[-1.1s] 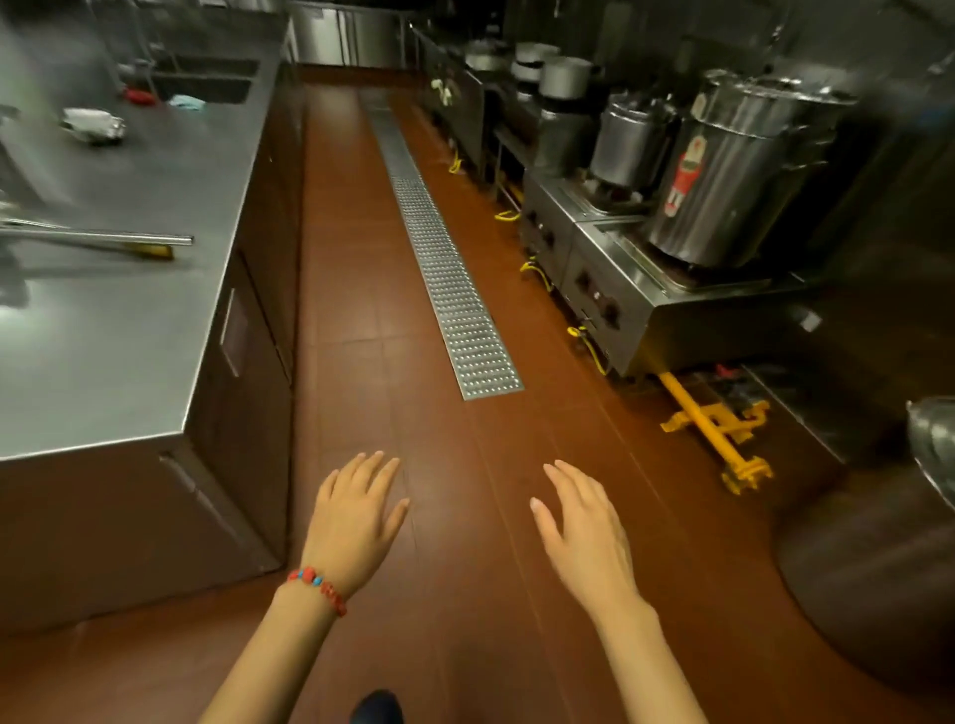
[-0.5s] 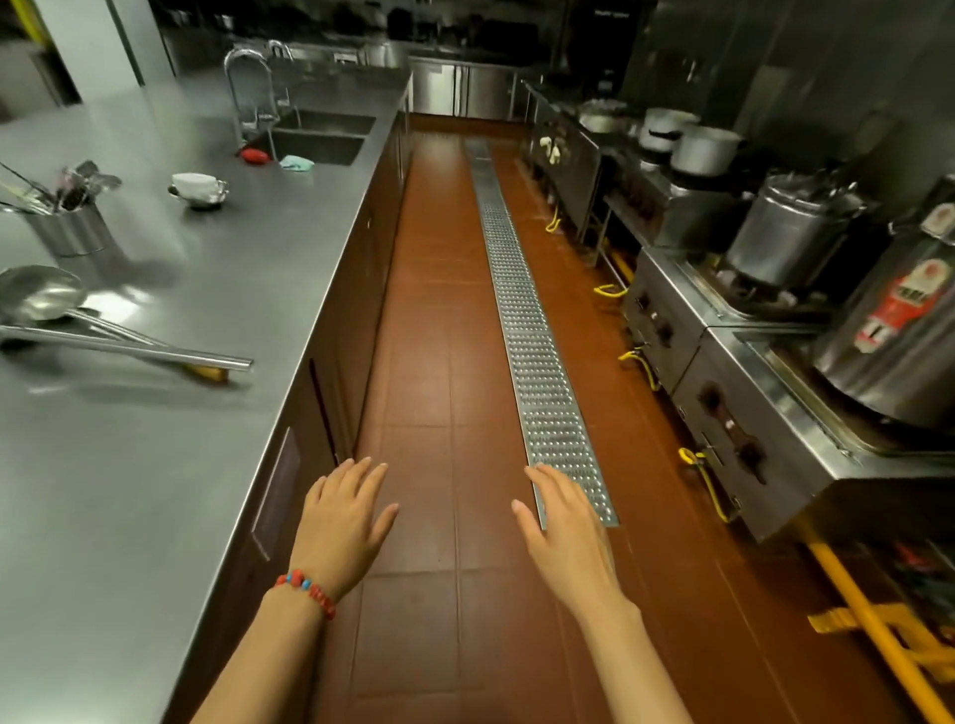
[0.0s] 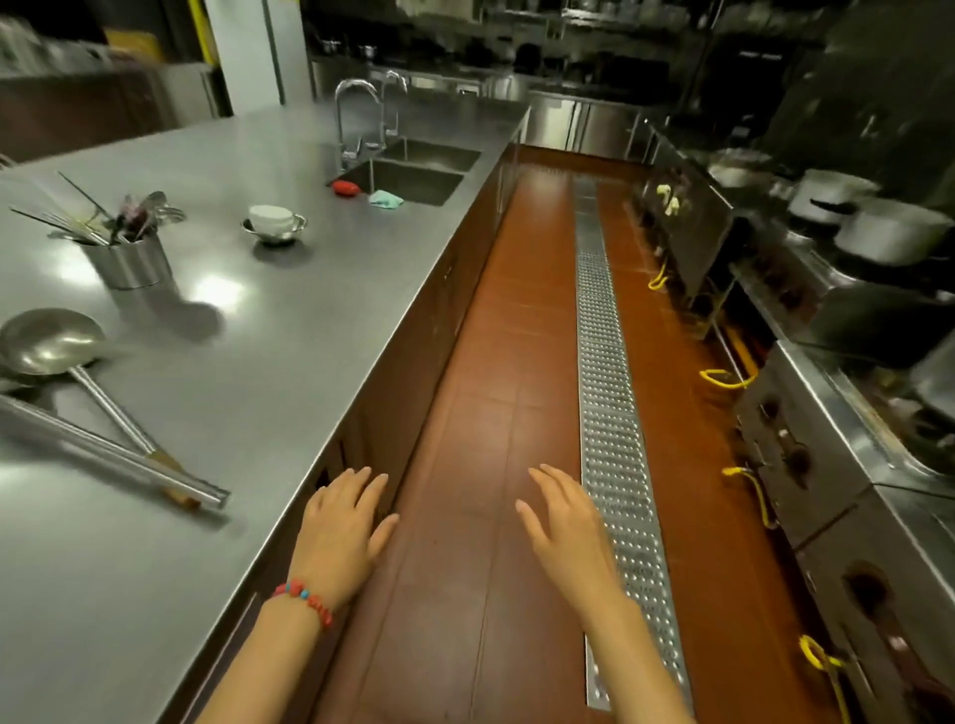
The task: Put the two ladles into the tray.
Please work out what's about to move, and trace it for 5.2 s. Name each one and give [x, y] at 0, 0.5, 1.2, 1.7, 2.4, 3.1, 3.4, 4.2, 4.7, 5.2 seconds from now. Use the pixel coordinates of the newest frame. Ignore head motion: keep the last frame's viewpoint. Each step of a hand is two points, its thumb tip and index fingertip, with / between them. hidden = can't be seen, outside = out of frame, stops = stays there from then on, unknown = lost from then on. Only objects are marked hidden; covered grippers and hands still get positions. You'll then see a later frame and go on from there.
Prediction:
deep steel ladle with all-metal handle: [37, 417] [37, 417] [37, 417] [37, 417] [10, 483] [60, 492] [57, 523] hidden hidden hidden
round ladle with wooden handle: [97, 394] [97, 394] [97, 394] [97, 394] [122, 400] [167, 387] [189, 397] outside hidden hidden
left hand: [399, 510]/[380, 485] [290, 386]/[269, 371] [141, 423]/[106, 451] [156, 443]/[157, 452] [59, 474]/[92, 471] [109, 484]/[147, 478] [156, 505]/[190, 495] unknown
right hand: [519, 499]/[530, 463] [375, 351]/[375, 331] [195, 378]/[182, 374] [171, 433]/[174, 438] [151, 462]/[176, 456] [209, 394]/[219, 413] [252, 392]/[270, 410] outside unknown

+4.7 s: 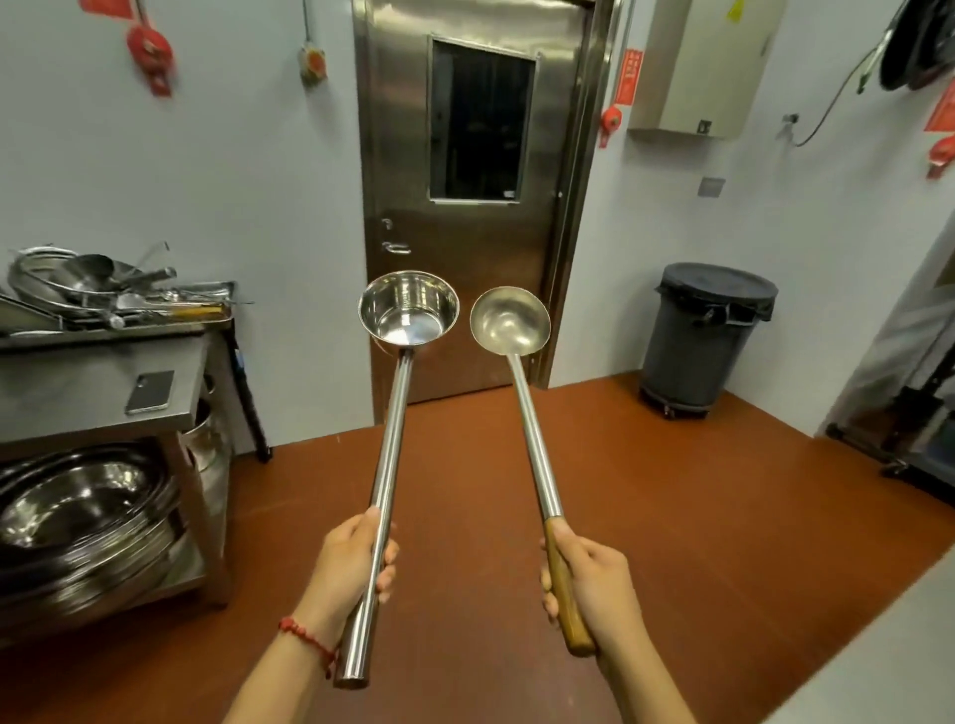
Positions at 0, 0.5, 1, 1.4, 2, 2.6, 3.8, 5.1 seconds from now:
deep steel ladle with all-metal handle: [389, 448] [357, 285] [294, 215] [282, 197] [213, 209] [160, 236] [166, 266] [166, 281]
round ladle with wooden handle: [534, 442] [452, 264] [374, 197] [345, 182] [271, 190] [200, 205] [201, 234] [197, 252]
left hand: [380, 505]/[397, 530] [355, 314]/[370, 330] [293, 239]/[305, 249] [280, 222]/[293, 230] [210, 241]/[225, 247] [169, 264]/[184, 266] [189, 291]/[198, 293] [208, 303]/[215, 311]
right hand: [548, 521]/[539, 556] [466, 303]/[461, 325] [385, 226]/[382, 241] [358, 209]/[356, 221] [279, 220]/[283, 232] [211, 237]/[220, 246] [219, 268]/[227, 276] [226, 298]/[230, 299]

